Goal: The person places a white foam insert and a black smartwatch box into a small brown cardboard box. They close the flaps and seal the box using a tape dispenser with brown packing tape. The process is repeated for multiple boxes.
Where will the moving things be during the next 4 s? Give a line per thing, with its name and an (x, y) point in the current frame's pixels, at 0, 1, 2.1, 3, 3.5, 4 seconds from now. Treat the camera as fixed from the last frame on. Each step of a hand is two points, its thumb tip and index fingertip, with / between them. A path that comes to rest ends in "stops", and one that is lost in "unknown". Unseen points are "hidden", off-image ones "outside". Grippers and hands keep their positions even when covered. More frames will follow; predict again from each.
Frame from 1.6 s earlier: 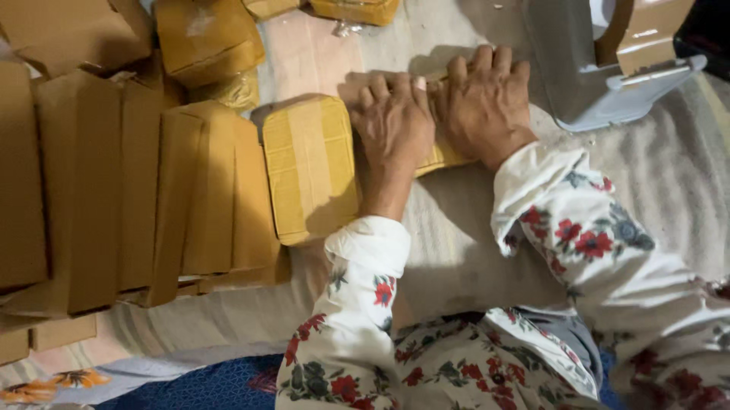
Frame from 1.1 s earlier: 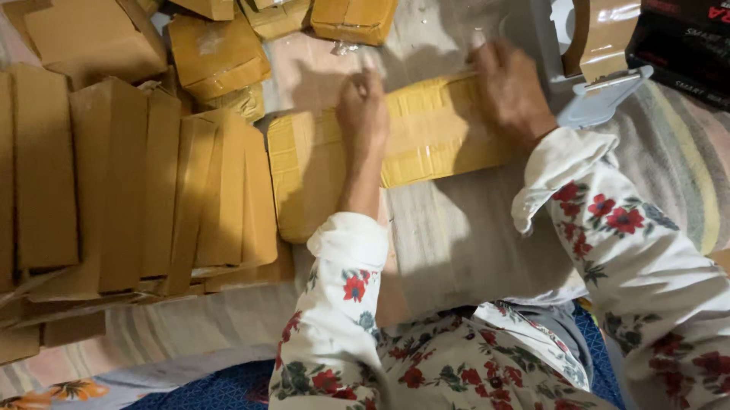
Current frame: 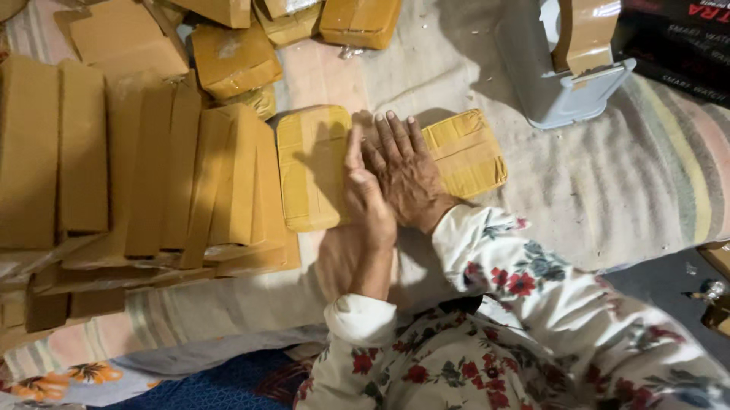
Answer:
yellow taped cardboard box: (439, 161) (420, 169) (429, 160) (444, 133) (445, 130) (453, 136)
left hand: (355, 167)/(359, 124) (370, 157)/(374, 120) (444, 221)/(414, 121) (407, 94)/(395, 99) (407, 93)/(392, 101) (411, 114)/(387, 108)
right hand: (372, 175)/(373, 128) (422, 129)/(431, 92) (447, 207)/(430, 116) (425, 97)/(447, 87) (450, 89)/(476, 77) (487, 72)/(502, 77)

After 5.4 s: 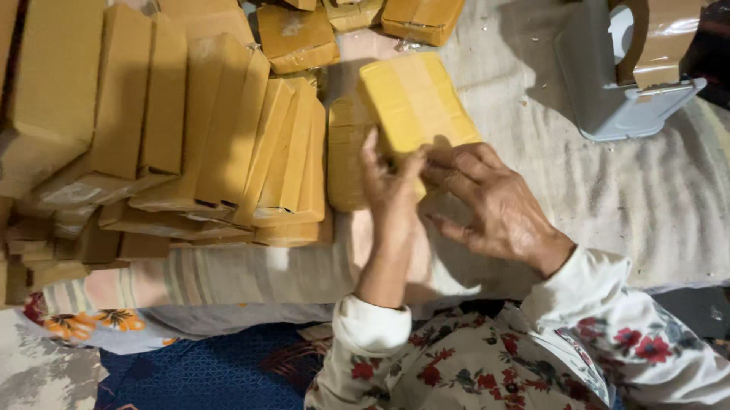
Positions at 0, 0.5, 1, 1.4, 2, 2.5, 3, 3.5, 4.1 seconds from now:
yellow taped cardboard box: (419, 112) (373, 132) (361, 139) (368, 143) (371, 143) (360, 139) stops
orange-brown cardboard box: (422, 17) (422, 17) (422, 17) (422, 17) (422, 17) (422, 17) (422, 17) outside outside
left hand: (424, 149)/(379, 121) (384, 180)/(356, 149) (362, 218)/(346, 206) (393, 230)/(367, 209) (411, 229)/(387, 206) (413, 240)/(387, 210) (494, 134)/(490, 121) (461, 27)/(389, 4) (403, 64)/(454, 54)
right hand: (446, 207)/(437, 165) (404, 176)/(413, 138) (379, 143)/(398, 133) (403, 122)/(421, 103) (403, 90)/(400, 86) (426, 86)/(402, 82) (523, 94)/(504, 104) (521, 94)/(502, 110) (538, 79)/(506, 93)

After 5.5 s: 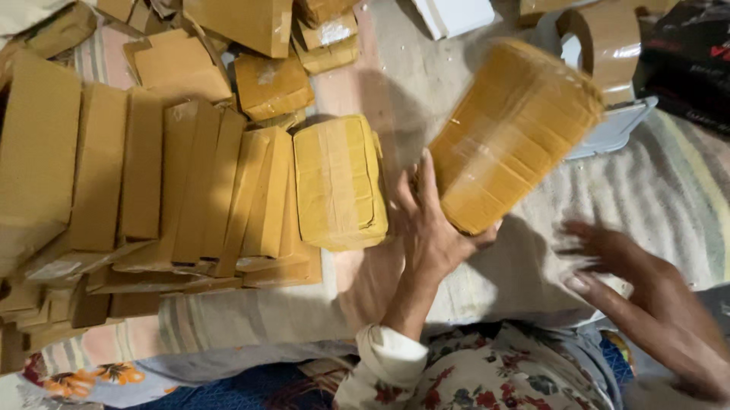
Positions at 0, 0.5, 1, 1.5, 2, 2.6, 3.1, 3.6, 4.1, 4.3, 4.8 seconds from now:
orange-brown cardboard box: (513, 134) (484, 191) (485, 184) (483, 186) (479, 175) (471, 208) (489, 197) (497, 202) (484, 188) (493, 191) (509, 182)
left hand: (493, 227)/(428, 157) (464, 257)/(436, 185) (470, 235)/(418, 200) (469, 242)/(429, 196) (461, 236)/(421, 212) (472, 214)/(392, 179) (420, 225)/(421, 165) (440, 205)/(401, 155) (440, 184)/(444, 159) (450, 184)/(450, 147) (494, 212)/(503, 165)
right hand: (574, 281)/(586, 237) (504, 232)/(492, 178) (534, 192)/(559, 159) (520, 197)/(530, 145) (493, 177)/(521, 140) (544, 217)/(558, 241) (572, 174)/(567, 165) (526, 132)/(536, 125) (496, 193)/(505, 161) (532, 188)/(536, 174) (621, 164)/(591, 156)

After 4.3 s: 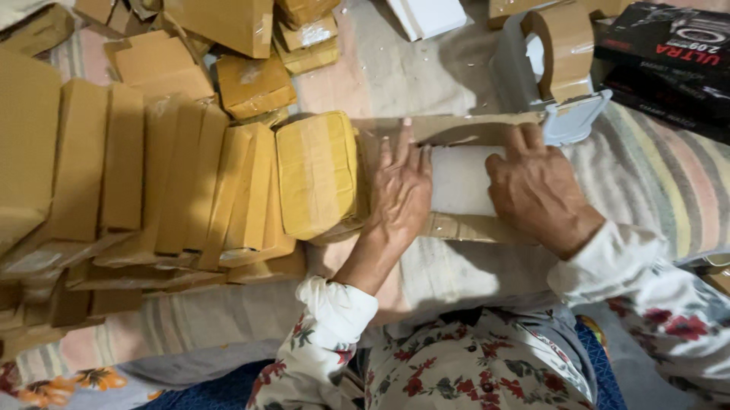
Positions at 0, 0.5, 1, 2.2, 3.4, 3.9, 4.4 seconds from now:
orange-brown cardboard box: (465, 182) (479, 176) (466, 176) (442, 176) (464, 174) (466, 171) (478, 177)
black smartwatch box: (671, 43) (671, 43) (671, 43) (478, 112) (459, 173) (457, 171) (479, 172)
left hand: (427, 178)/(426, 143) (468, 205)/(476, 160) (470, 197)/(490, 170) (483, 197)/(482, 179) (415, 204)/(399, 178) (441, 202)/(429, 185) (476, 205)/(489, 160)
right hand: (502, 180)/(506, 167) (581, 157)/(554, 150) (593, 157)/(563, 139) (471, 175)/(457, 126) (505, 205)/(484, 135) (502, 188)/(488, 143) (558, 193)/(558, 183)

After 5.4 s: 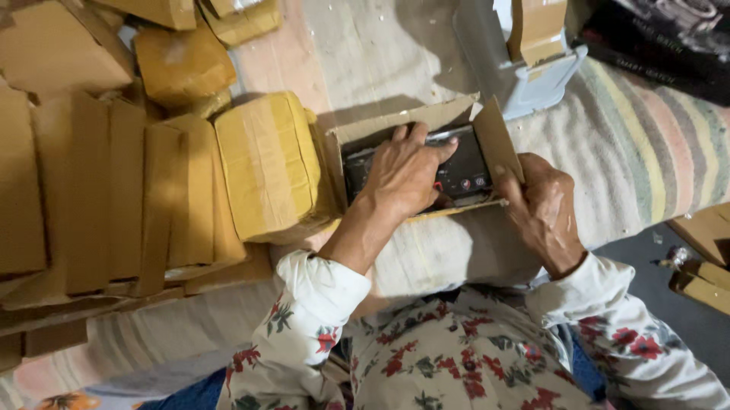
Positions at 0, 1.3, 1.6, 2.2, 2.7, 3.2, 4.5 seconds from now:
orange-brown cardboard box: (417, 165) (431, 180) (435, 174) (419, 158) (423, 169) (437, 185) (454, 180)
black smartwatch box: (420, 169) (422, 158) (430, 151) hidden hidden hidden hidden
roll of brown packing tape: (533, 25) (533, 25) (533, 25) (533, 25) (533, 25) (533, 25) outside
left hand: (434, 195)/(454, 144) (422, 186)/(375, 137) (449, 195)/(392, 128) (403, 194)/(401, 141) (433, 177)/(401, 132) (449, 188)/(403, 137) outside/(500, 14)
right hand: (506, 171)/(505, 173) (488, 175)/(505, 139) (488, 170)/(509, 117) (449, 152)/(452, 110) (444, 206)/(474, 180) (474, 199)/(490, 178) (540, 61)/(529, 53)

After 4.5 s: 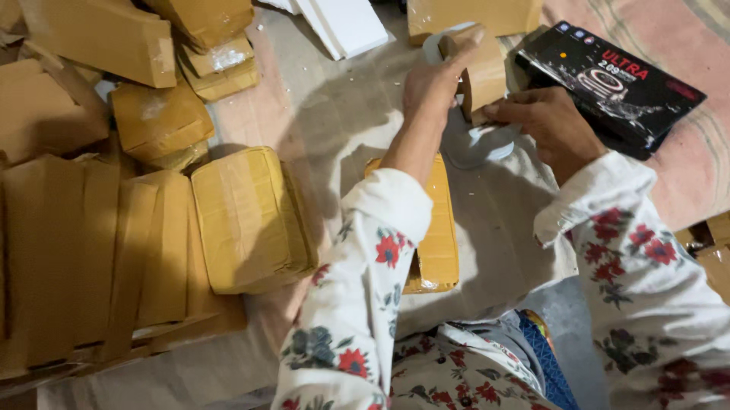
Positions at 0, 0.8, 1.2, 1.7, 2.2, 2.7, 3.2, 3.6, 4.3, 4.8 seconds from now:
orange-brown cardboard box: (427, 225) (427, 225) (427, 225) (427, 225) (427, 225) (414, 229) (431, 230) (439, 229) (455, 202) (461, 161)
roll of brown packing tape: (473, 68) (492, 68) (499, 70) (481, 77) (481, 63) (486, 98) stops
left hand: (475, 44)/(459, 77) (492, 77)/(486, 77) (492, 84)/(485, 84) (485, 76)/(473, 67) (485, 81)/(472, 72) (433, 206)/(354, 160) (439, 198)/(369, 167) (427, 341)/(435, 247) (463, 243)/(460, 198) (451, 200)/(466, 159)
right hand: (497, 121)/(487, 113) (577, 243)/(572, 238) (574, 255)/(573, 256) (585, 260)/(585, 269) (588, 253)/(592, 262) (589, 251)/(591, 266) (571, 248)/(577, 271) (568, 249)/(571, 270) (574, 237)/(565, 253) (598, 225)/(584, 241)

